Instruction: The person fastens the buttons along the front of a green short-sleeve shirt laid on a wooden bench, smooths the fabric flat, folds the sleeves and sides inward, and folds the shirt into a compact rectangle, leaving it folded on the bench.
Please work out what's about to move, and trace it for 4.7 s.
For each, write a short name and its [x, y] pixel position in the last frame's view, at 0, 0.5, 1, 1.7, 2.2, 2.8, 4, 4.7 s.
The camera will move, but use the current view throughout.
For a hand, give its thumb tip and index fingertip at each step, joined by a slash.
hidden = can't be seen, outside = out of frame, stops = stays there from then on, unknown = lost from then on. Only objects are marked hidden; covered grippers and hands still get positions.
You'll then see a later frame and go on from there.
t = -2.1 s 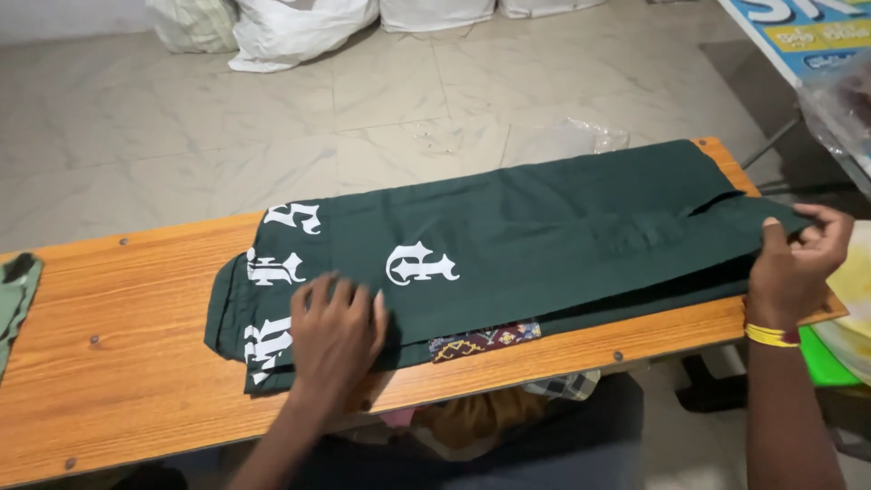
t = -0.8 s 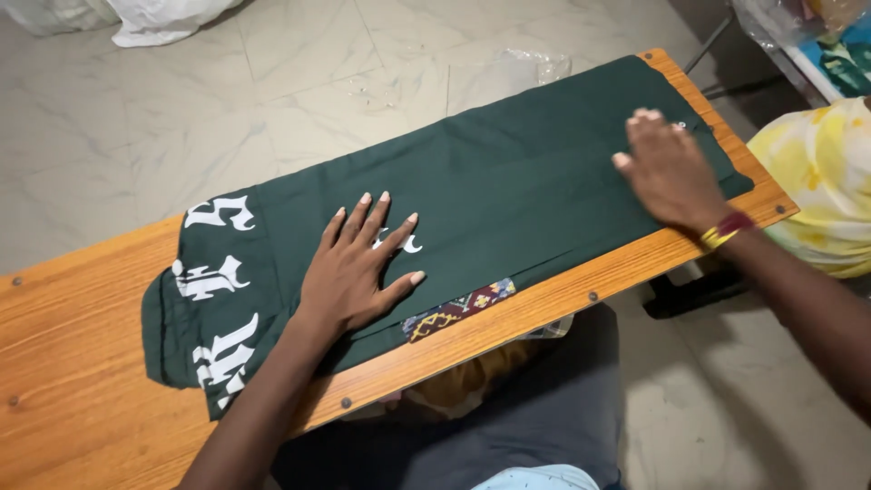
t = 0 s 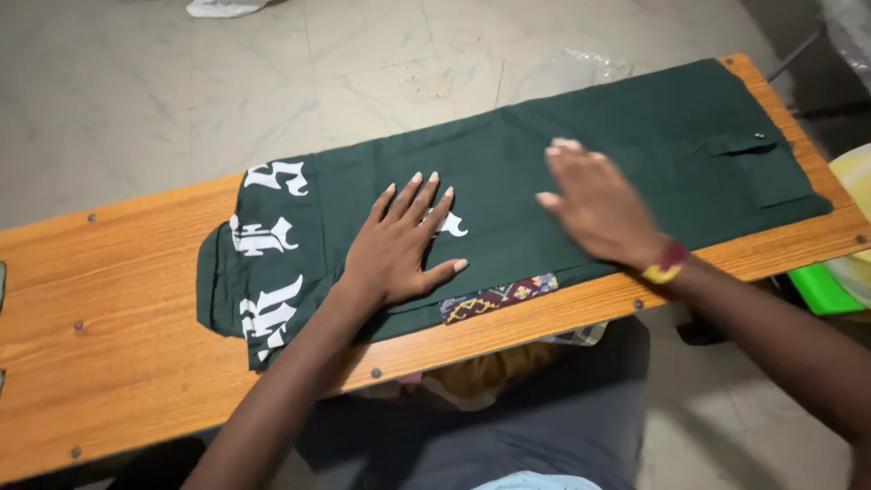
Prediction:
dark green shirt with white lettering: [510, 211] [510, 211] [510, 211] [506, 215] [513, 218] [513, 221] [525, 229] [508, 233]
left hand: [462, 262]/[446, 191] [441, 263]/[424, 211] [385, 314]/[365, 253] [386, 317]/[365, 252] [391, 343]/[366, 264] [394, 359]/[366, 274] [491, 276]/[480, 215] [321, 149]/[302, 176]
right hand: [544, 199]/[555, 149] [672, 166]/[691, 126] [637, 131]/[661, 103] [576, 195]/[592, 140] [659, 196]/[693, 147] [662, 204]/[695, 155] [706, 189]/[731, 139] [606, 73]/[633, 89]

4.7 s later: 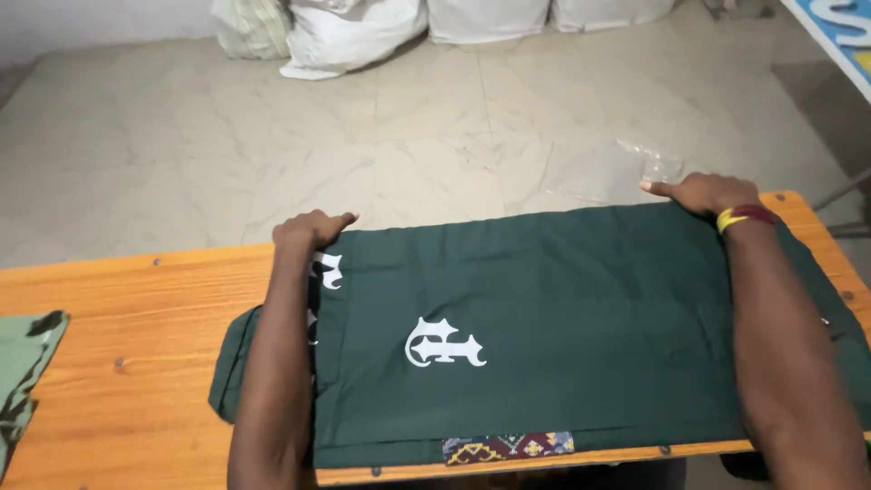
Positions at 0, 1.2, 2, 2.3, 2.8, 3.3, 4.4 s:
dark green shirt with white lettering: [524, 333] [521, 314] [496, 362] [462, 379] [439, 374] [399, 409] [497, 354]
left hand: [352, 218]/[330, 239] [295, 173]/[297, 178] [298, 373]/[281, 367] [294, 374]/[267, 357] [286, 372]/[258, 364] [249, 353]/[263, 363] [415, 317]/[415, 271]
right hand: [646, 186]/[675, 202] [646, 185]/[660, 175] [751, 298]/[742, 305] [522, 234]/[545, 225] [325, 235]/[343, 240] [451, 427]/[433, 384] [532, 302]/[550, 250]

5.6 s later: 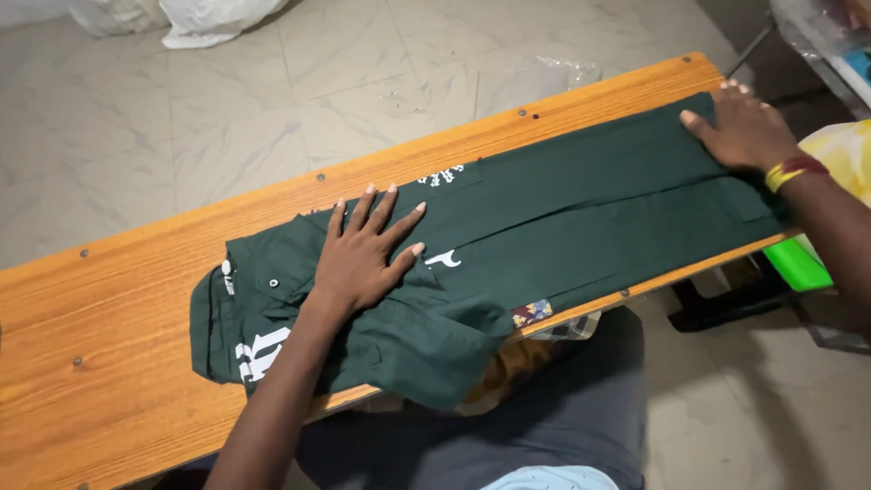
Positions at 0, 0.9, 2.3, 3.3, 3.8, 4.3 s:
dark green shirt with white lettering: [490, 245] [490, 245] [479, 300] [504, 275] [513, 274] [517, 256]
left hand: [419, 250]/[420, 208] [420, 256]/[420, 211] [237, 306]/[244, 292] [242, 304]/[253, 288] [273, 301]/[268, 273] [273, 297]/[271, 271]
right hand: [685, 116]/[725, 81] [679, 118]/[722, 80] [286, 305]/[264, 267] unknown

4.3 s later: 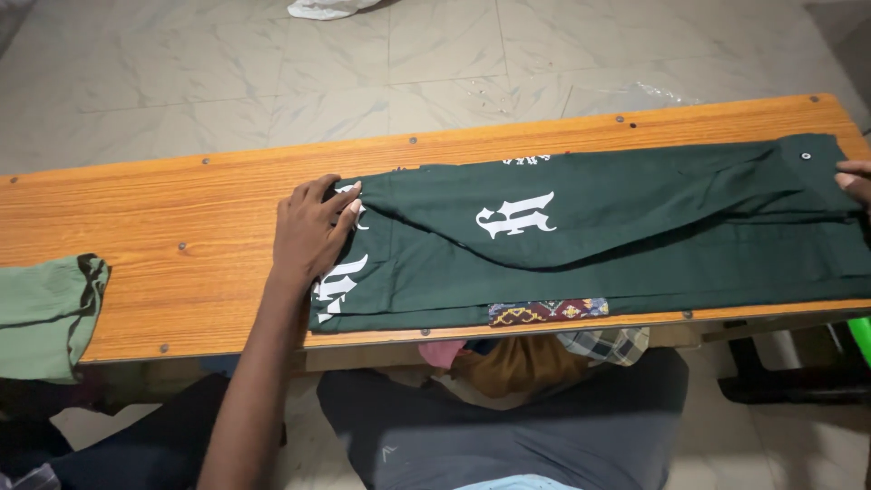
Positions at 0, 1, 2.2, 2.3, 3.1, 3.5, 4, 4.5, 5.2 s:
dark green shirt with white lettering: [578, 238] [570, 209] [570, 209] [570, 209] [570, 209] [570, 209] [570, 209] [562, 224] [513, 233]
left hand: [356, 207]/[358, 187] [540, 235]/[520, 150] [573, 228]/[568, 160] [573, 228]/[568, 160] [570, 226]/[568, 163] [571, 225]/[583, 173] [571, 228]/[580, 178] [578, 221]/[573, 175] [578, 196]/[570, 178]
right hand: [838, 180]/[834, 168] [613, 175]/[638, 124] [696, 153]/[739, 115] [703, 148]/[741, 117] [621, 181]/[645, 128] [694, 183]/[728, 131] [816, 176]/[865, 170] [821, 171]/[805, 174] [648, 154]/[658, 104]

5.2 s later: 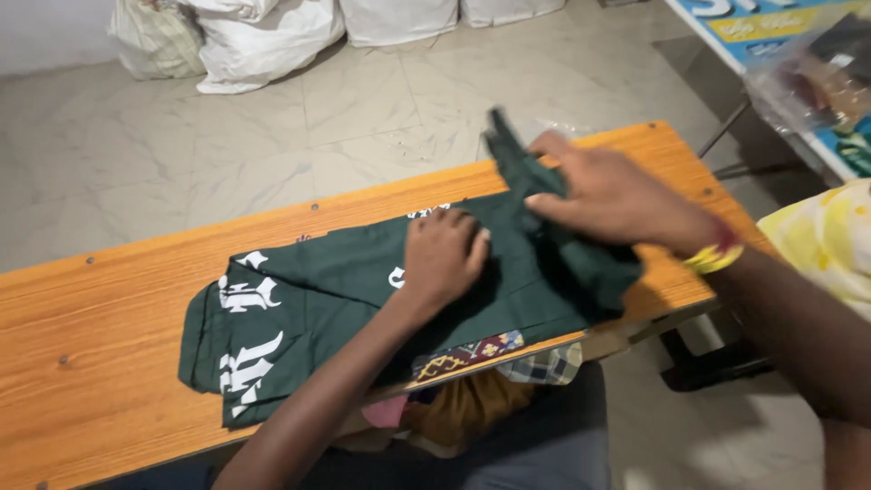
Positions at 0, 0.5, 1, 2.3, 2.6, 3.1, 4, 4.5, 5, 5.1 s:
dark green shirt with white lettering: [429, 293] [399, 296] [383, 288] [395, 283] [395, 283] [395, 283] [395, 283] [401, 303] [507, 302] [514, 306]
left hand: [488, 242]/[479, 225] [422, 229]/[410, 200] [516, 230]/[513, 189] [508, 236]/[478, 189] [542, 257]/[523, 205] [512, 278]/[479, 217] [505, 279]/[475, 223] [436, 315]/[420, 261] [524, 313]/[485, 252] [544, 312]/[506, 249]
right hand: [531, 205]/[533, 158] [490, 241]/[493, 226] [489, 256]/[479, 221] [510, 220]/[516, 186] [518, 222]/[512, 181] [534, 262]/[542, 207] [588, 236]/[595, 195] [560, 228]/[577, 243] [641, 178]/[655, 140] [607, 186]/[622, 139]

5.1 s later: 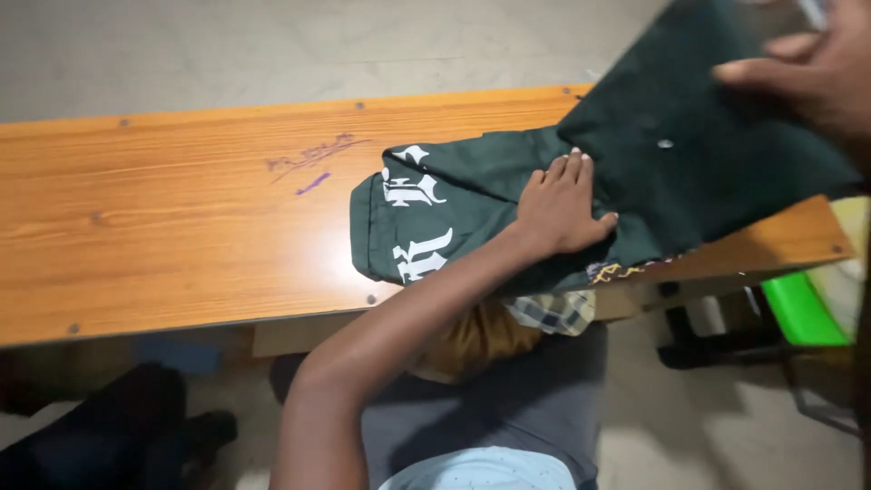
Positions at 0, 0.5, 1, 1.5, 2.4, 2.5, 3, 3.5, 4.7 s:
dark green shirt with white lettering: [592, 197] [504, 199] [492, 199] [488, 190] stops
left hand: [609, 218]/[580, 154] [392, 211]/[395, 204] [381, 209]/[396, 201] [399, 211]/[394, 192] [406, 207]/[399, 194] [404, 204]/[392, 183] [478, 179]/[451, 129] [479, 185]/[458, 133] [460, 175]/[435, 129]
right hand: [720, 81]/[745, 36] [411, 207]/[395, 160] [410, 222]/[387, 181] [477, 300]/[451, 217] [482, 287]/[469, 268] [483, 288]/[468, 270] [499, 274]/[489, 223] [506, 178]/[513, 114] [566, 216]/[594, 153]

